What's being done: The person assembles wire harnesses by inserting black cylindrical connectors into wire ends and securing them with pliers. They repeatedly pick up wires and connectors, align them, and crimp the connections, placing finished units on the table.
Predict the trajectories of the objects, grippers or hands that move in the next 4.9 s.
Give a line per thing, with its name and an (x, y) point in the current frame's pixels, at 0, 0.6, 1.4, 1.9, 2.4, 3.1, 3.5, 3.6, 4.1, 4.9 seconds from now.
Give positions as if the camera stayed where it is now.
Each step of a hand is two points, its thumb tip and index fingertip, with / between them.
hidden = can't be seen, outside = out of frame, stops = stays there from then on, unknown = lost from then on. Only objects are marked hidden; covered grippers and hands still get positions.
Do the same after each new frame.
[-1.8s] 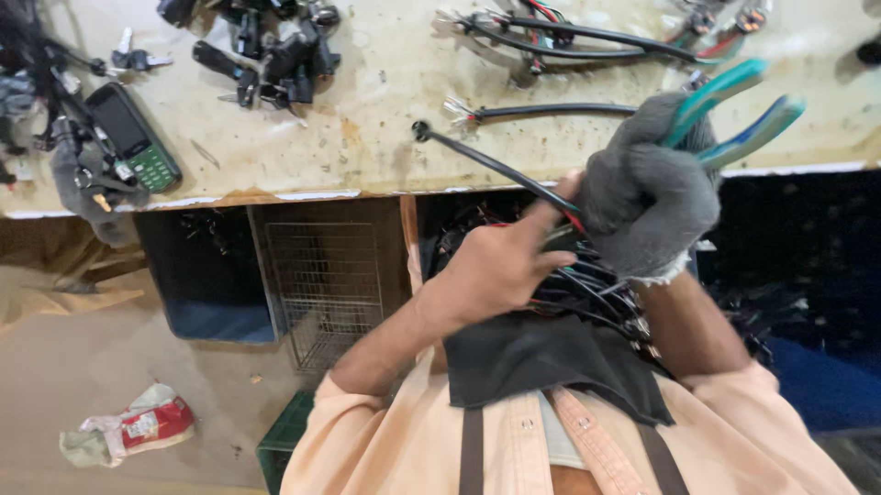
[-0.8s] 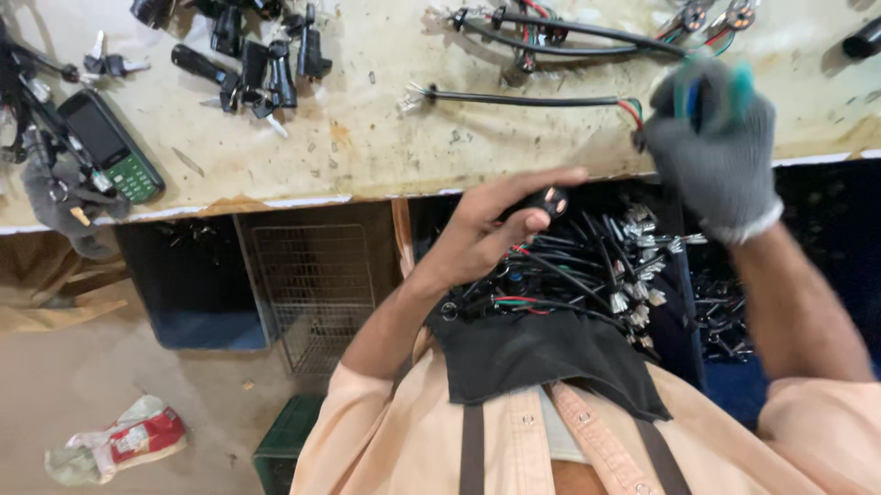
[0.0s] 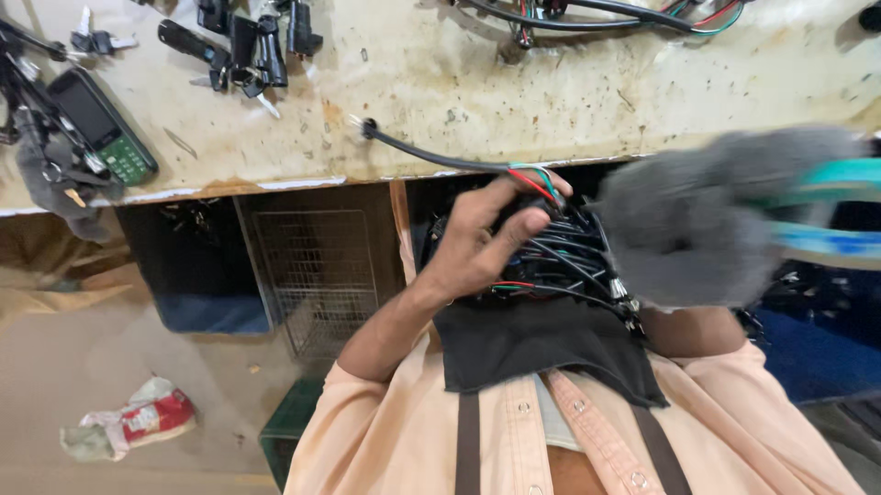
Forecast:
teal-handled pliers: (812, 213) (774, 177) (673, 112) (702, 78) (821, 198) (660, 82) (633, 116) (665, 97) (669, 101) (613, 261)
black sleeved wire harness: (461, 164) (465, 175) (563, 292) (563, 292) (563, 292) hidden hidden hidden hidden hidden
black sleeved wire harness: (619, 8) (619, 8) (583, 35) (581, 3) (529, 92) hidden hidden hidden hidden hidden
black sleeved wire harness: (571, 25) (571, 25) (571, 25) (571, 25) (571, 25) (552, 30) (570, 26) (577, 20) (582, 21) (516, 87)
black cylindrical connector: hidden hidden hidden (511, 176) (549, 218) hidden hidden hidden hidden hidden
black cylindrical connector: hidden hidden hidden hidden hidden hidden outside (445, 40) (475, 107) (522, 214)
left hand: (544, 217)/(550, 192) (546, 237)/(546, 188) unknown
right hand: (632, 188)/(647, 171) (614, 180)/(614, 174) (674, 116)/(684, 76) (640, 109)/(646, 104) (636, 185)/(638, 175) (670, 89)/(682, 64) (632, 117)/(664, 95) (639, 104)/(670, 82) (655, 98)/(683, 86) (581, 231)/(572, 210)

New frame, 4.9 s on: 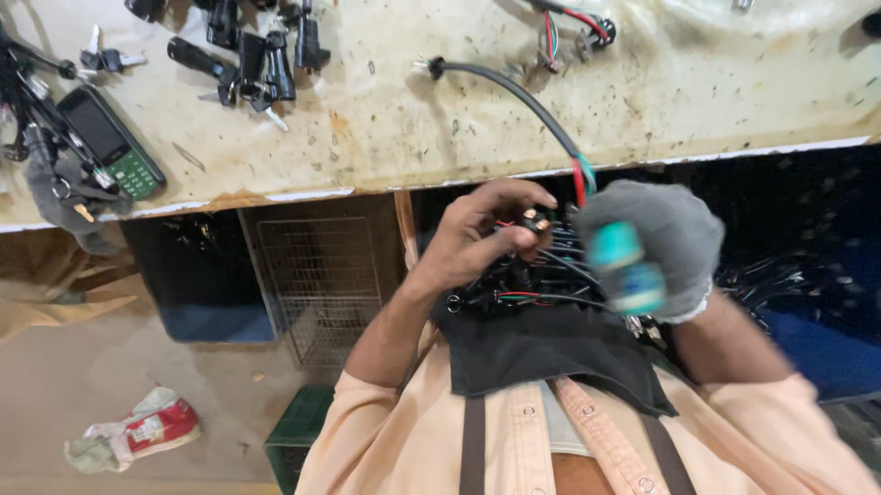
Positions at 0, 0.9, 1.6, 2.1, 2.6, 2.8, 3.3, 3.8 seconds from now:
teal-handled pliers: (624, 268) (562, 58) (546, 142) (552, 300) (768, 153) (621, 43) (591, 96) (619, 227)
black sleeved wire harness: (523, 96) (485, 108) (590, 310) hidden hidden hidden hidden hidden
black sleeved wire harness: hidden hidden (552, 38) (515, 91) (477, 125) (603, 305) stops
black sleeved wire harness: (557, 8) (557, 8) (557, 8) (557, 8) (557, 8) (557, 8) (511, 38) (486, 114)
black cylindrical connector: (531, 223) (507, 244) (510, 299) hidden hidden hidden hidden hidden
black cylindrical connector: hidden hidden (324, 46) (525, 214) (524, 233) (509, 298) stops
black cylindrical connector: hidden hidden hidden hidden hidden hidden (346, 78) (529, 213)
left hand: (533, 237)/(540, 202) (493, 241)/(537, 205) (349, 78)/(319, 39) (527, 222)/(537, 198) (541, 237)/(541, 195) (512, 226)/(509, 175) (354, 93)/(347, 70) (549, 215)/(550, 183)
right hand: (591, 238)/(581, 218) (540, 83)/(565, 56) (557, 145)/(571, 116) (568, 249)/(564, 240) (650, 187)/(661, 189) (597, 64)/(619, 57) (598, 98)/(617, 59) (584, 201)/(579, 204)

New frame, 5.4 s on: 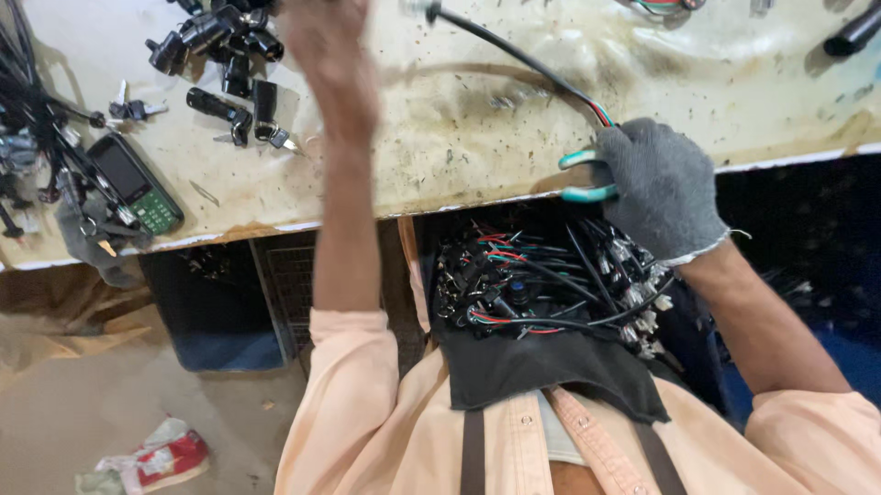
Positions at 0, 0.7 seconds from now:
teal-handled pliers: (589, 176) (696, 206)
black sleeved wire harness: (520, 56) (451, 147)
right hand: (592, 168)/(603, 143) (589, 208)/(590, 219)

